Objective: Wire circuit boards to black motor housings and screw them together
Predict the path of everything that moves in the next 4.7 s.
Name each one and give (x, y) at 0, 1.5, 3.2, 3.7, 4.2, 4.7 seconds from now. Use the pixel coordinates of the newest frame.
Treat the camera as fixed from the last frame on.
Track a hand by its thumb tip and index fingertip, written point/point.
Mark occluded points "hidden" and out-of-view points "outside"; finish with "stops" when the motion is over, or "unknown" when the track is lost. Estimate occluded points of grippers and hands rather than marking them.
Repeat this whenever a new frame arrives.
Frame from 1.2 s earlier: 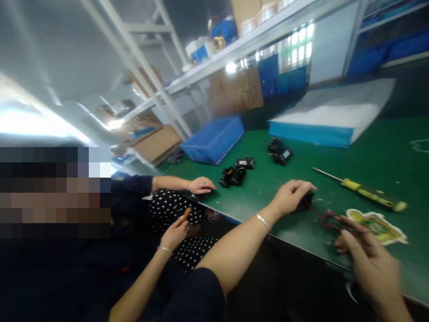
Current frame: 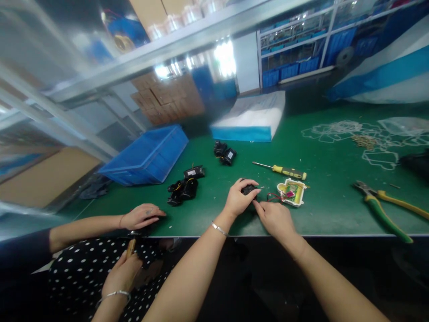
black motor housing: (249, 196) (239, 184) (241, 184) (228, 182) (214, 181) (214, 181)
circuit board in white cover with blue battery: (292, 191) (270, 213) hidden hidden hidden hidden
left hand: (259, 191)/(258, 186) (244, 176)/(242, 176) (245, 183)/(244, 174) unknown
right hand: (256, 202)/(262, 215) (286, 229)/(293, 246) unknown

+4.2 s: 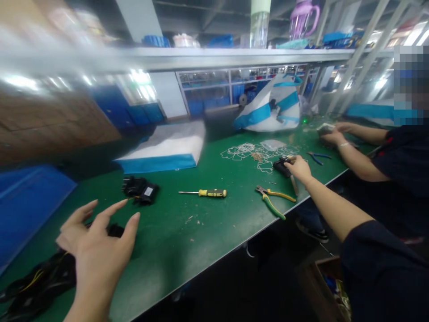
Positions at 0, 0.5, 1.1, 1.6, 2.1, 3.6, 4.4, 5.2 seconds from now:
black motor housing: (283, 166) (277, 144) (220, 231) (223, 229) (231, 222) (233, 214) (222, 217) (222, 217)
circuit board in white cover with blue battery: (292, 162) (287, 161) (193, 242) (210, 243) (199, 240) (217, 247) stops
green and yellow cutting pliers: (269, 197) (269, 197) (269, 197) (269, 197) (269, 197) (269, 197) (268, 197) (234, 236)
right hand: (285, 163)/(290, 159) (283, 135)/(287, 133) (219, 231)/(210, 227) (231, 222)/(224, 209) (237, 230)/(221, 208) (245, 224)/(224, 200) (266, 200)/(265, 195) (233, 247)/(231, 245)

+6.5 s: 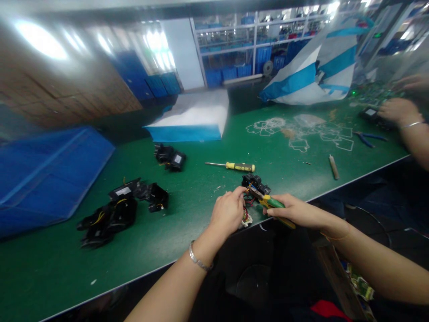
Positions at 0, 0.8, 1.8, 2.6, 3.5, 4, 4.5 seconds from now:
black motor housing: (255, 188) (255, 188) (255, 188) (276, 175) hidden hidden (283, 153)
circuit board in white cover with blue battery: (246, 217) (246, 218) (242, 220) (236, 210) (216, 199) (223, 200) (234, 198)
green and yellow cutting pliers: (269, 203) (266, 205) (285, 174) stops
left hand: (242, 195)/(247, 192) (240, 196)/(247, 193) (247, 203)/(239, 205) (239, 217)/(244, 195) (224, 202)/(216, 189) (234, 210)/(214, 178) (234, 221)/(220, 182)
right hand: (267, 212)/(264, 212) (262, 211)/(263, 214) (271, 181)/(271, 166) (276, 176)/(279, 169) unknown

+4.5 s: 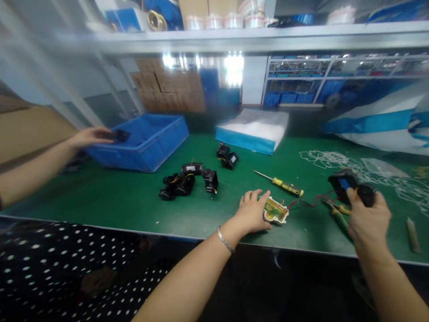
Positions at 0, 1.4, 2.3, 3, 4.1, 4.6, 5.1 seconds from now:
black motor housing: (351, 189) (272, 206) (274, 208) (272, 208) (275, 208) (279, 209) (281, 208)
circuit board in white cover with blue battery: (275, 211) (316, 213) stops
left hand: (273, 232)/(271, 192) (268, 217)/(271, 193) (270, 219)/(283, 191) (276, 214)/(274, 201) (280, 204)/(275, 202) (287, 219)/(284, 191) (280, 218)/(284, 196)
right hand: (348, 191)/(356, 186) (307, 278)/(291, 227) (275, 216)/(274, 215) (276, 219)/(280, 226) (283, 219)/(286, 233) (289, 213)/(293, 230) (287, 217)/(289, 234)

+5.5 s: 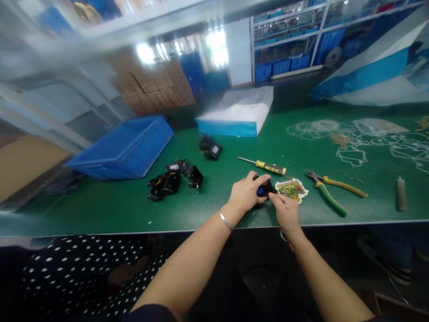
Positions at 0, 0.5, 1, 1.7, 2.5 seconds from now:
black motor housing: (265, 189) (265, 191) (222, 183) (231, 182) (237, 186)
circuit board in white cover with blue battery: (292, 190) (292, 190) (266, 189) (282, 195) (282, 195)
left hand: (267, 200)/(269, 178) (266, 200)/(268, 178) (232, 190)/(230, 172) (237, 193)/(231, 171) (239, 194)/(237, 174)
right hand: (272, 197)/(277, 211) (271, 198)/(277, 213) (292, 201)/(303, 218) (309, 167)/(315, 176) (243, 191)/(246, 195)

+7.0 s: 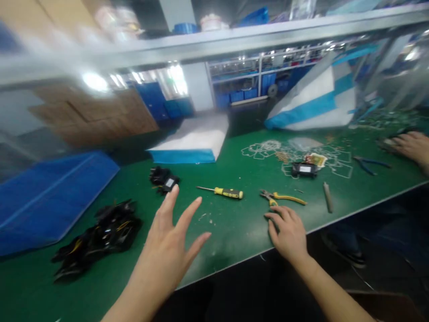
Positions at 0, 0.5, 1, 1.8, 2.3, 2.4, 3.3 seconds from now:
black motor housing: (304, 169) (303, 167) (287, 182) (233, 230) (251, 219) (249, 219) (257, 217)
circuit board in white cover with blue battery: (316, 160) (316, 160) (284, 185) (211, 242) (209, 236) (209, 236) (221, 243)
left hand: (204, 232)/(198, 201) (230, 244)/(236, 223) (235, 247)/(242, 226) (220, 233)/(223, 214) (214, 229)/(223, 227) (213, 230)/(224, 227) (231, 227)/(230, 233)
right hand: (271, 223)/(265, 216) (298, 170)/(315, 157) unknown

